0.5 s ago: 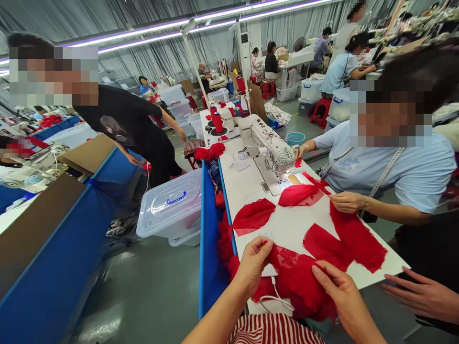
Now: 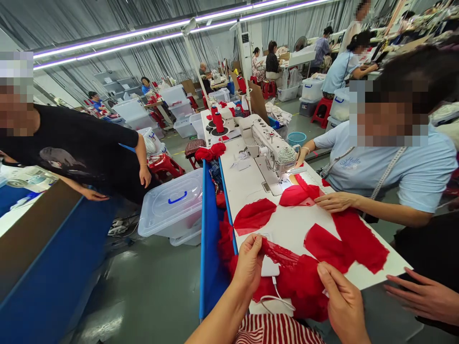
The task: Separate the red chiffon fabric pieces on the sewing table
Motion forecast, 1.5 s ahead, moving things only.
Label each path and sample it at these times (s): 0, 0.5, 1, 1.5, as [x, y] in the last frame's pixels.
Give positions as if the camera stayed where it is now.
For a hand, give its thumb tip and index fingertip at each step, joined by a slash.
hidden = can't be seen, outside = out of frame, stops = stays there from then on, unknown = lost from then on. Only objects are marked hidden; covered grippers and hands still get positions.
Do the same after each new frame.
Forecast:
red chiffon fabric piece with white label: [291, 272] [288, 275] [295, 290] [276, 266]
left hand: [264, 235]/[263, 242] [264, 238]/[263, 243] [294, 265]/[291, 272] [264, 234]/[257, 246]
right hand: [318, 270]/[311, 271] [308, 269]/[308, 282] [292, 266]/[294, 284] [302, 263]/[292, 260]

